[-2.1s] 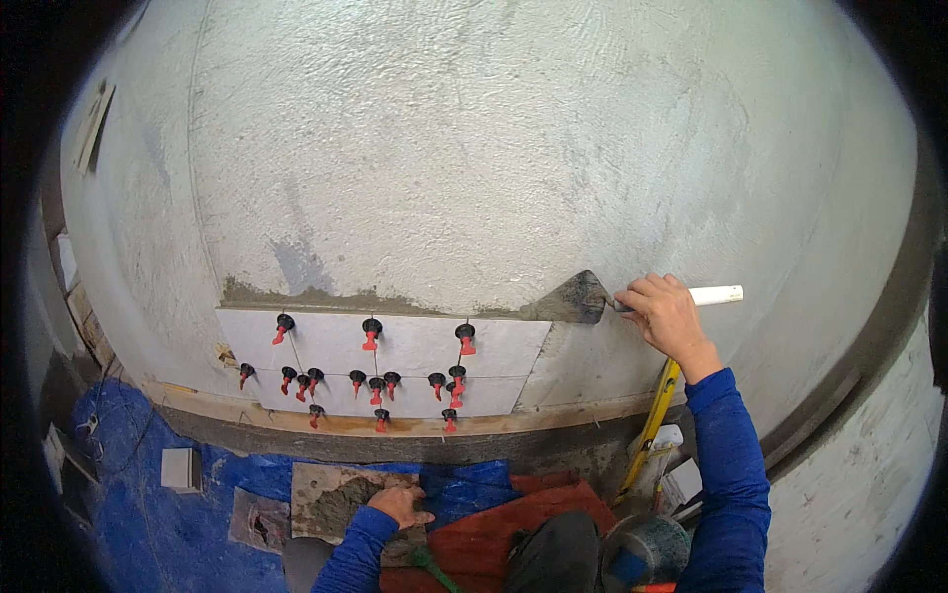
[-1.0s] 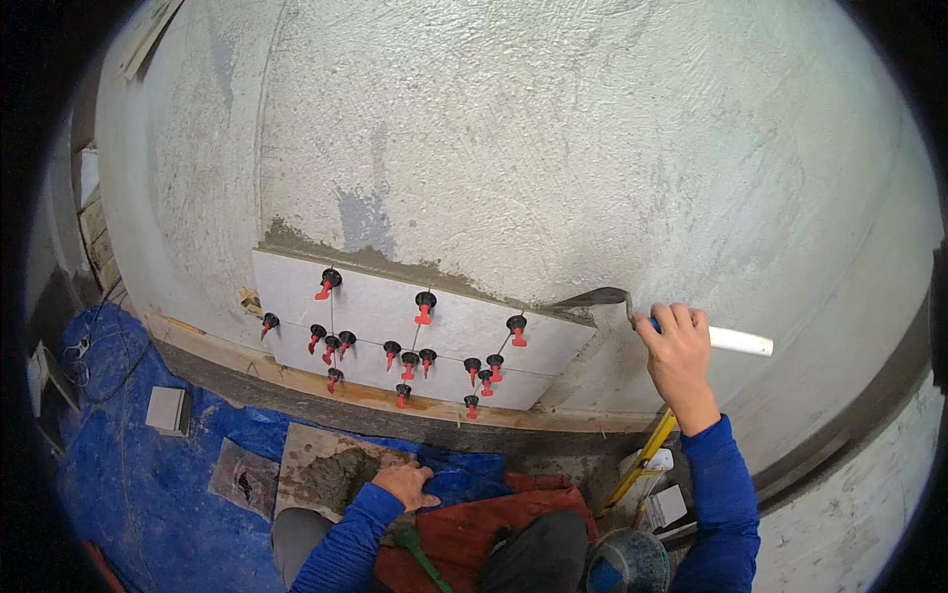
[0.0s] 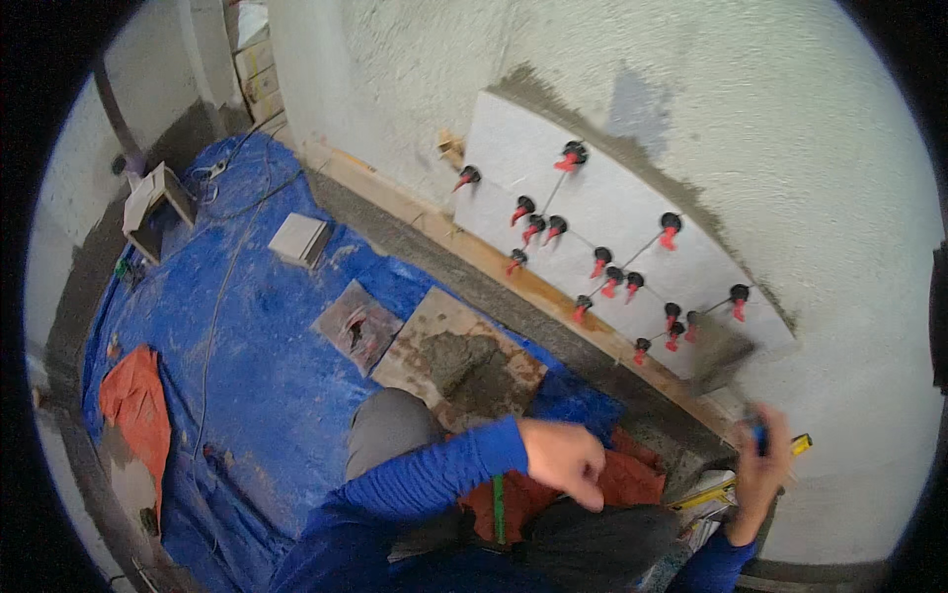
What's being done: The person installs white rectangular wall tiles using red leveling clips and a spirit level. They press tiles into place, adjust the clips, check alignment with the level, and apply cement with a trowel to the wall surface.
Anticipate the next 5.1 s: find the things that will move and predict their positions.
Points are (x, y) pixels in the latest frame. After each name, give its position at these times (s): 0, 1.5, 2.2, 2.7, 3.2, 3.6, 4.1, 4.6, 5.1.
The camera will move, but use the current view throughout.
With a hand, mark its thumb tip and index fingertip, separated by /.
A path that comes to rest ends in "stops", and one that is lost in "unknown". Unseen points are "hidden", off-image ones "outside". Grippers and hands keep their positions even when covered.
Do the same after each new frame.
pointed trowel with blue and white handle: (745, 408) (649, 395) (803, 348) (808, 363) (785, 374) (793, 387) (810, 348) (819, 347) (735, 386)
left hand: (593, 508)/(579, 485) (536, 512)/(527, 481) (537, 471)/(524, 442) (540, 468)/(535, 433) (541, 470)/(537, 434) (539, 468)/(537, 432) (541, 466)/(536, 433) (541, 465)/(537, 433) (548, 503)/(536, 473)
right hand: (744, 426)/(756, 405) (656, 430)/(666, 405) (802, 364)/(807, 340) (802, 378)/(814, 356) (777, 399)/(790, 374) (785, 407)/(800, 388) (808, 365)/(816, 344) (815, 367)/(825, 346) (722, 406)/(733, 382)

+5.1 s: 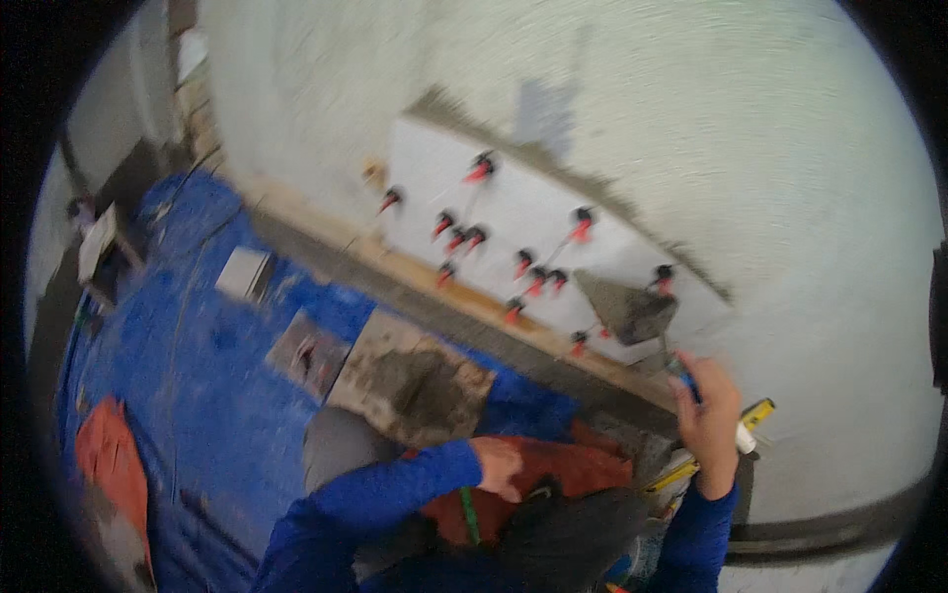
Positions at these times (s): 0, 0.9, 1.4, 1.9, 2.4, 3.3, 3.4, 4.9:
pointed trowel with blue and white handle: (674, 365) (454, 401) (709, 359) (741, 304) (753, 312) (743, 319) (742, 320) (759, 302)
left hand: (512, 503)/(496, 476) (314, 247)/(329, 249) (327, 260)/(344, 268) (353, 260)/(370, 270) (348, 260)/(367, 271) (358, 259)/(374, 271) stops
right hand: (664, 386)/(671, 361) (455, 403)/(461, 394) (704, 374)/(716, 352) (740, 315)/(743, 290) (761, 336)/(761, 304) (743, 335)/(750, 311) (743, 337)/(749, 314) (753, 318)/(765, 295)

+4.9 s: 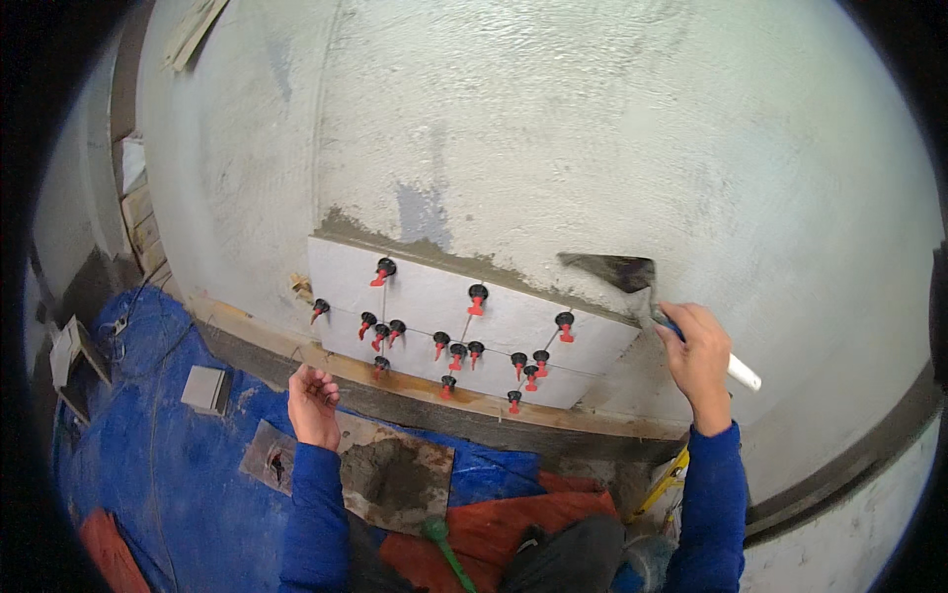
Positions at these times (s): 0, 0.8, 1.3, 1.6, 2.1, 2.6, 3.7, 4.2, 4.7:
pointed trowel with blue and white handle: (659, 314) (428, 483) (448, 472) (617, 371) (647, 328) (642, 330) (665, 324) (663, 317) (687, 333)
left hand: (299, 367)/(314, 376) (250, 374)/(267, 375) (244, 379)/(257, 383) (265, 377)/(280, 383) (278, 374)/(294, 380) stops
right hand: (658, 330)/(663, 306) (431, 494)/(432, 487) (461, 487)/(455, 469) (620, 393)/(623, 364) (662, 345)/(652, 317) (648, 348)/(640, 320) (675, 339)/(666, 314) (674, 331)/(664, 310) (696, 349)/(691, 328)

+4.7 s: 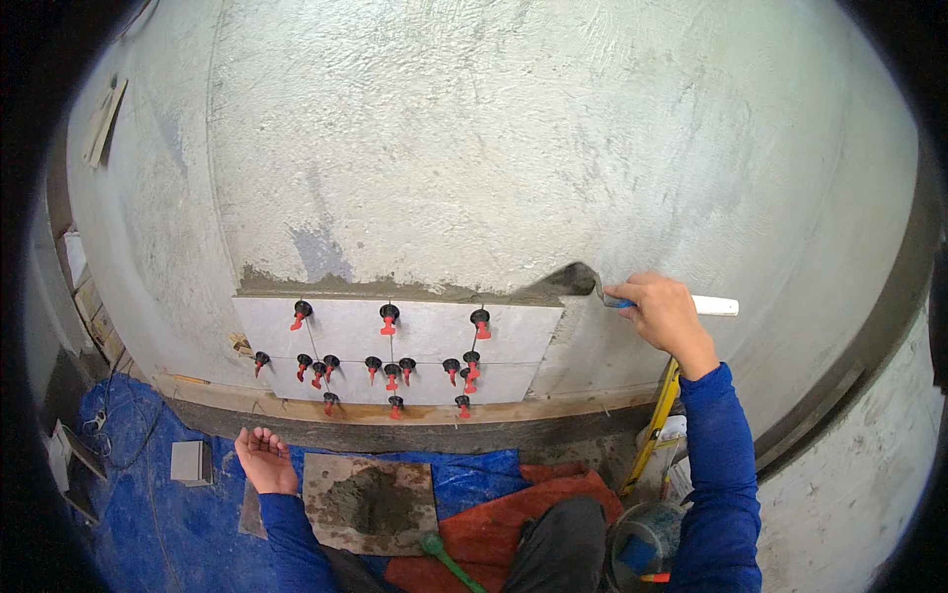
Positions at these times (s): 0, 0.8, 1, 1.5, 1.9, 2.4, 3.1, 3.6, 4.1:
pointed trowel with blue and white handle: (610, 299) (546, 293) (529, 290) (555, 284) (546, 287) (573, 295) (609, 305) (623, 307) (600, 341)
left hand: (240, 428)/(255, 433) (249, 431)/(266, 435) (246, 431)/(263, 436) (252, 429)/(269, 432) (252, 430)/(269, 434) (248, 428)/(264, 433) (242, 426)/(256, 431) (227, 427)/(244, 434) (207, 447)/(222, 470)
right hand: (625, 313)/(613, 293) (559, 307)/(545, 287) (542, 305)/(526, 286) (570, 295)/(557, 273) (559, 297)/(543, 277) (587, 307)/(575, 287) (616, 319)/(608, 303) (615, 325)/(630, 302) (594, 357)/(606, 338)

